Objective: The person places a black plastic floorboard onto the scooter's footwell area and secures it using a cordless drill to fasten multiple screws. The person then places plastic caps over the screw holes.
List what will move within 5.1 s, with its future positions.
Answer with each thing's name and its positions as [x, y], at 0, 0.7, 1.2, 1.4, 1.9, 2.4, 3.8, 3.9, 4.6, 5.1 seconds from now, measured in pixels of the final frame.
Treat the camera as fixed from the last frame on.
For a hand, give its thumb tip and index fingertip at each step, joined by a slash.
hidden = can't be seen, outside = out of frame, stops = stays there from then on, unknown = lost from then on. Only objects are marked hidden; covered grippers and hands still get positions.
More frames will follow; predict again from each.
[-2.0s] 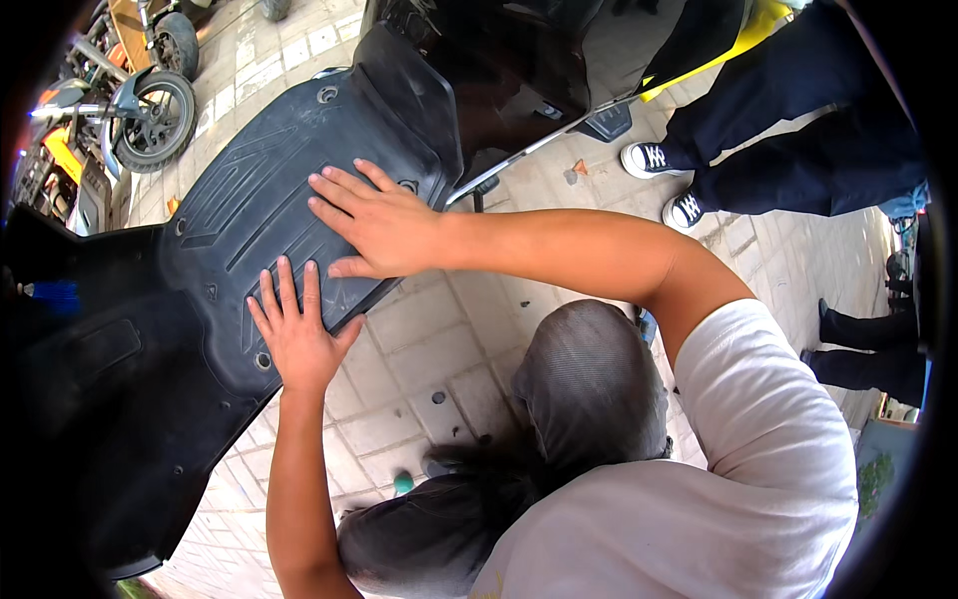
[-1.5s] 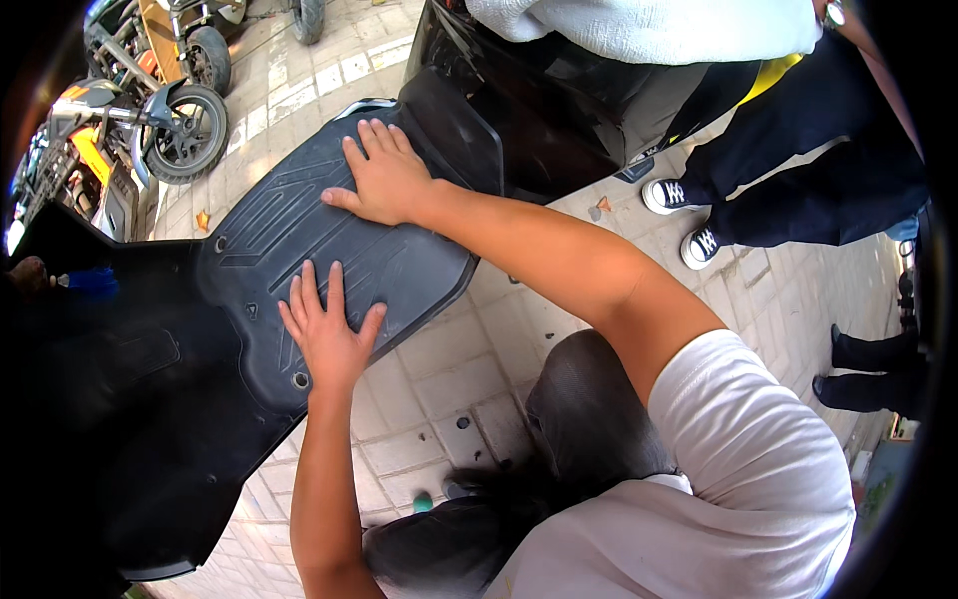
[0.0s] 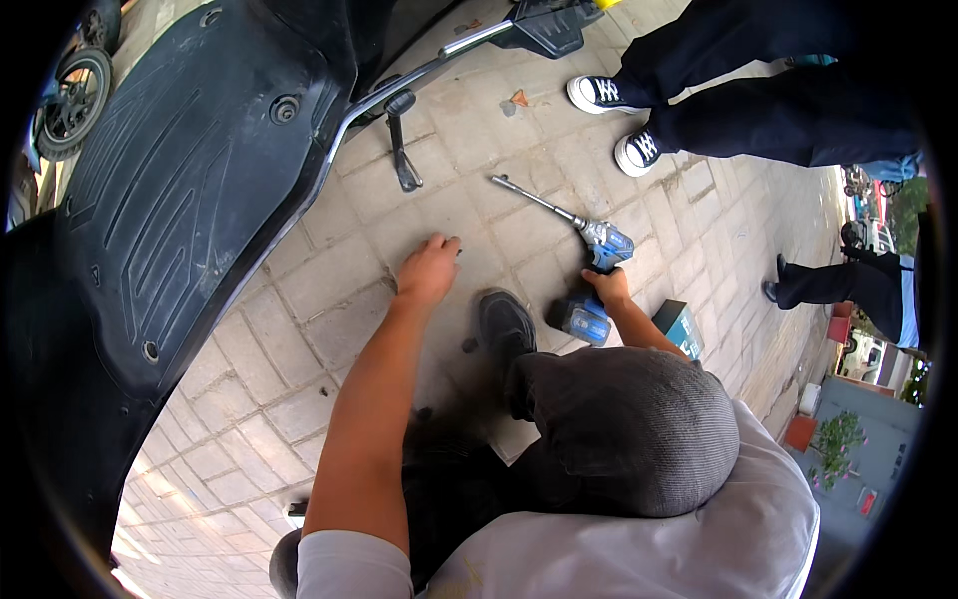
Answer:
blue cordless drill: [603, 247] [683, 273] [744, 287] [746, 284] [782, 291] hidden hidden hidden hidden hidden
small metal screw: hidden hidden [430, 128] [365, 136] [298, 148] [239, 97] hidden hidden hidden hidden
left hand: [450, 270]/[446, 253] [446, 237]/[448, 230] [428, 128]/[442, 123] [348, 122]/[376, 114] [292, 139]/[314, 134] [243, 95]/[259, 90] outside stops
right hand: [583, 270]/[597, 266] [659, 306]/[655, 296] [690, 319]/[692, 278] [683, 310]/[690, 260] [696, 294]/[681, 248] [734, 182]/[714, 122] unknown

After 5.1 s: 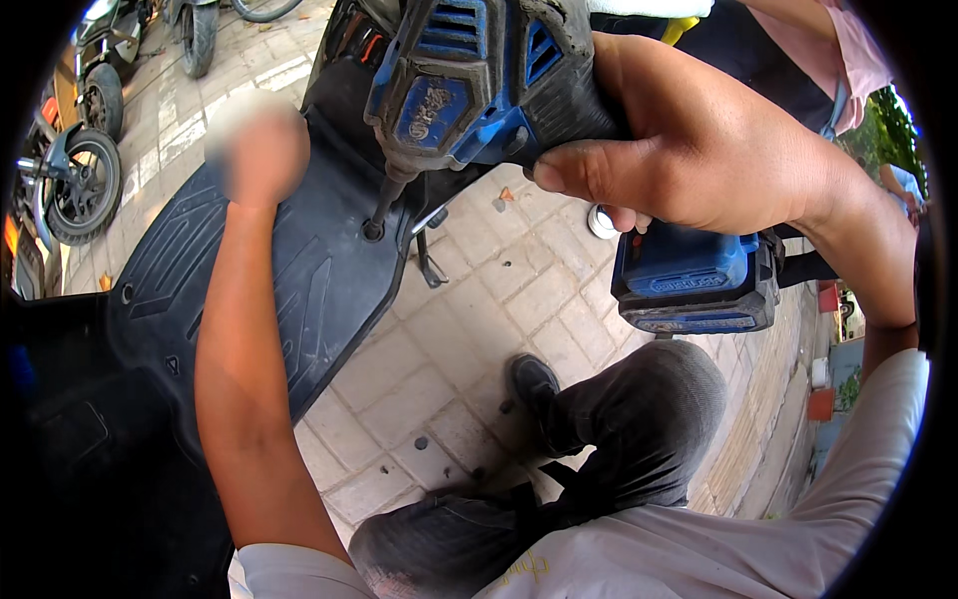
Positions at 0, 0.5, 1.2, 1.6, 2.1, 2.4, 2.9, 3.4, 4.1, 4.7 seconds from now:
blue cordless drill: [479, 87] [474, 101] [741, 104] [622, 291] [627, 304] [629, 314] [623, 320] [610, 301] [750, 228] [713, 175]
small metal screw: [506, 264] [506, 264] [506, 264] [506, 264] [506, 264] [506, 264] hidden hidden [356, 181] [306, 225]
left hand: [298, 123]/[284, 123] [292, 126]/[282, 124] [311, 194]/[297, 166] [484, 339]/[471, 335] [496, 277]/[496, 275] [476, 277]/[475, 272] [496, 276]/[496, 275] [492, 280]/[493, 276] [340, 184]/[345, 174] [287, 229]/[305, 219]
right hand: [548, 173]/[547, 128] [554, 180]/[538, 124] [760, 178]/[745, 113] [638, 315]/[649, 299] [635, 333]/[645, 318] [639, 341]/[649, 327] [634, 346]/[644, 327] [625, 330]/[633, 311] [752, 278]/[731, 243] [714, 246]/[680, 188]

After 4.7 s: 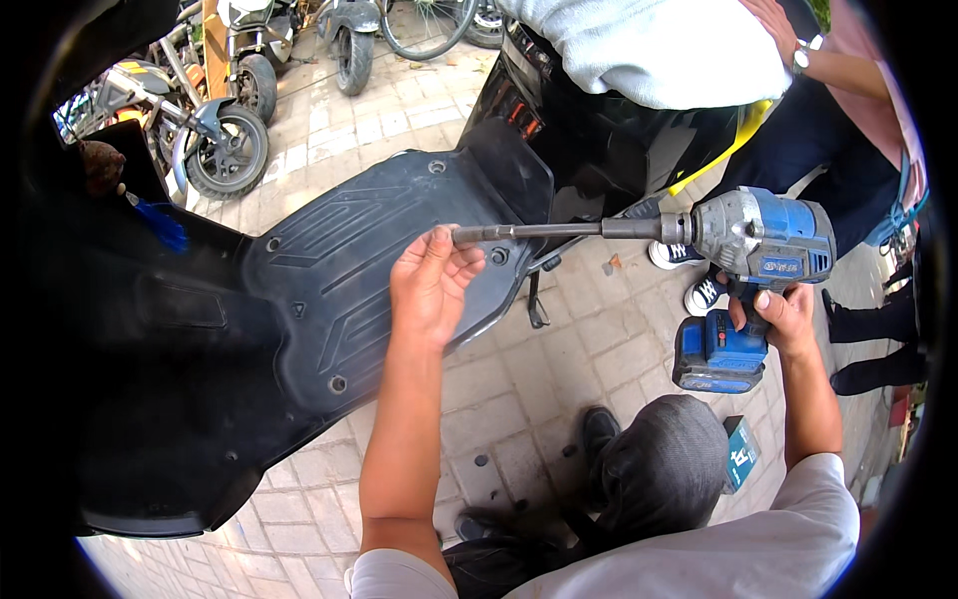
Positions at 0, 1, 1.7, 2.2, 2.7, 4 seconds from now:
blue cordless drill: [763, 240] [484, 52] [517, 71] [443, 23] stops
left hand: [440, 231]/[454, 229] [421, 189]/[435, 174] [422, 190]/[435, 169] [406, 154]/[386, 177] [406, 153]/[386, 172] [382, 162]/[365, 187]
right hand: [758, 298]/[740, 253] [489, 100]/[509, 103] [515, 114]/[537, 130] [439, 57]/[463, 68] [445, 56]/[467, 70] [444, 57]/[472, 70]

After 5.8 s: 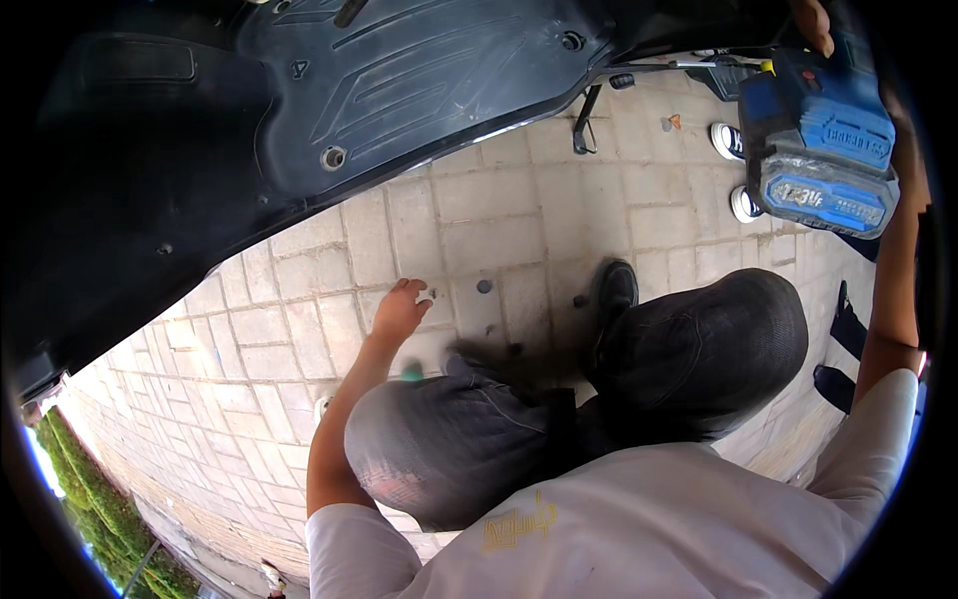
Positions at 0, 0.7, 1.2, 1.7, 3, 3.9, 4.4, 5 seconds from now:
blue cordless drill: hidden [771, 64] [758, 90] [736, 46] [174, 14] [54, 207] [111, 114] [115, 158]
small metal screw: [431, 292] [360, 180] [348, 193] [366, 169] hidden hidden hidden hidden
left hand: [429, 301]/[425, 291] [350, 193]/[366, 183] [338, 198]/[352, 187] [359, 186]/[359, 162] [376, 230]/[330, 179] [384, 222]/[334, 174] [383, 221]/[330, 173] [480, 309]/[482, 292]

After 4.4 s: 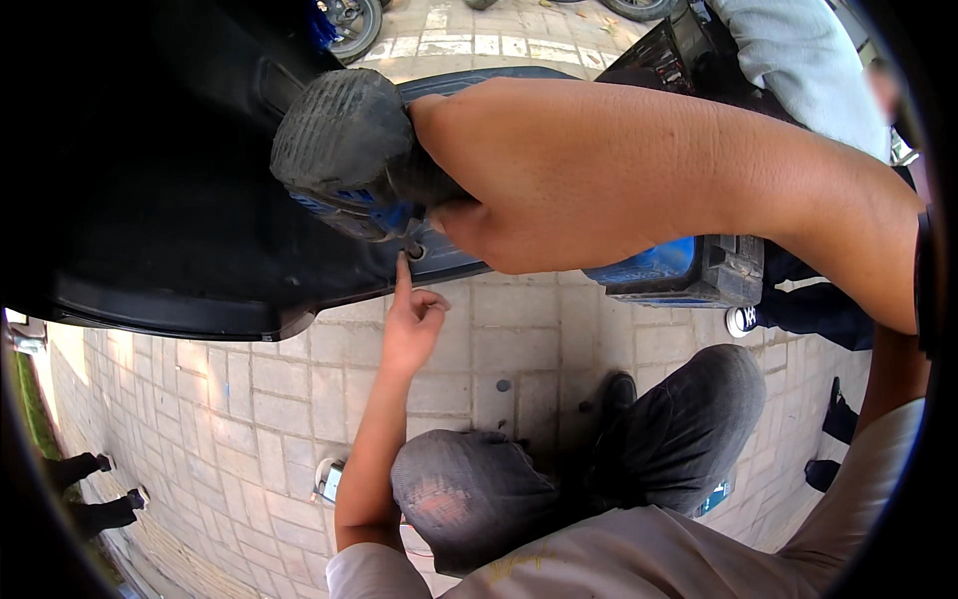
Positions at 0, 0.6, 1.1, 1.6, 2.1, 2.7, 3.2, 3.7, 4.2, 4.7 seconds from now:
blue cordless drill: [356, 157] [383, 196] [386, 185] [763, 82] [746, 139] [637, 65] [518, 7] outside outside outside
small metal screw: [501, 424] [501, 424] [486, 371] [461, 280] [422, 139] [407, 109] hidden hidden hidden hidden
left hand: [437, 308]/[399, 259] [494, 404]/[497, 390] [497, 417]/[498, 412] [407, 198]/[419, 193] [394, 146]/[412, 141] [401, 116]/[409, 112] [402, 120]/[387, 113] [424, 131]/[408, 120] [461, 157]/[439, 137] [461, 159]/[440, 138]
right hand: [477, 220]/[510, 218] [426, 231]/[462, 206] [436, 204]/[460, 153] [761, 159]/[735, 116] [749, 208]/[723, 176] [635, 128]/[629, 117] [514, 48]/[530, 55] [456, 13]/[475, 21] outside/[375, 0] outside

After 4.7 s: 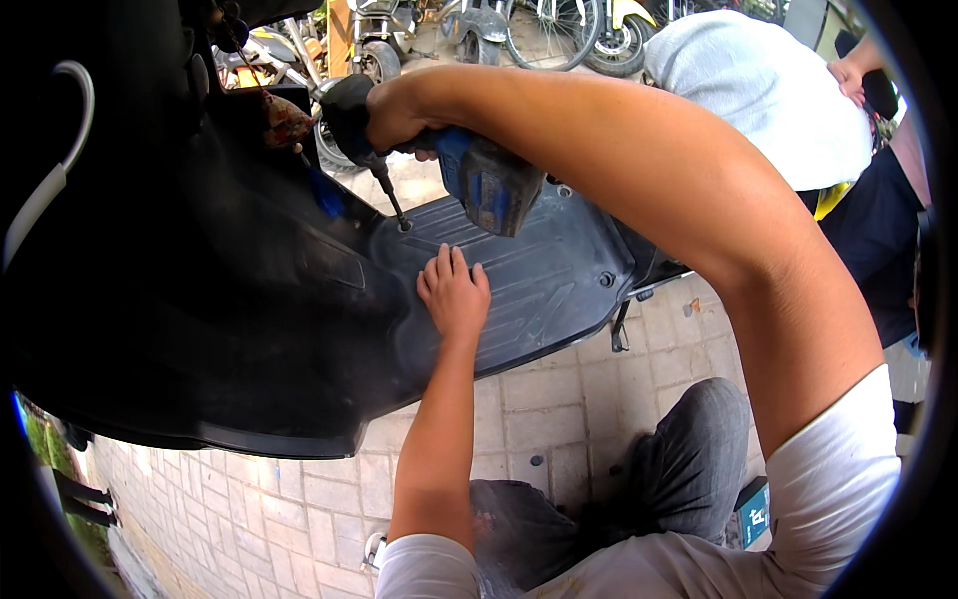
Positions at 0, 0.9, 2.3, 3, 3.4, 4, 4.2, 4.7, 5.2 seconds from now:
blue cordless drill: [356, 120] [357, 125] [753, 387] [741, 397] stops
round black plastic cap: [536, 460] [536, 460] [536, 460] [481, 429] [450, 358] [530, 424] stops
round black plastic cap: [615, 470] [615, 470] [615, 470] [619, 444] [621, 427] [652, 308] [651, 306] [612, 284] [601, 284]
left hand: [477, 269]/[456, 251] [476, 268]/[455, 250] [523, 475]/[533, 457] [471, 436]/[470, 430] [438, 374]/[439, 355] [520, 440]/[515, 419] [520, 443]/[516, 423] [521, 450]/[515, 429] [527, 450]/[523, 428]
right hand: [376, 145]/[391, 145] [381, 157]/[389, 152] [753, 397]/[752, 397] [614, 477]/[612, 474] [625, 436]/[617, 433] [644, 303]/[637, 301] [644, 305]/[637, 305] [617, 289]/[616, 288] [613, 302]/[611, 288]

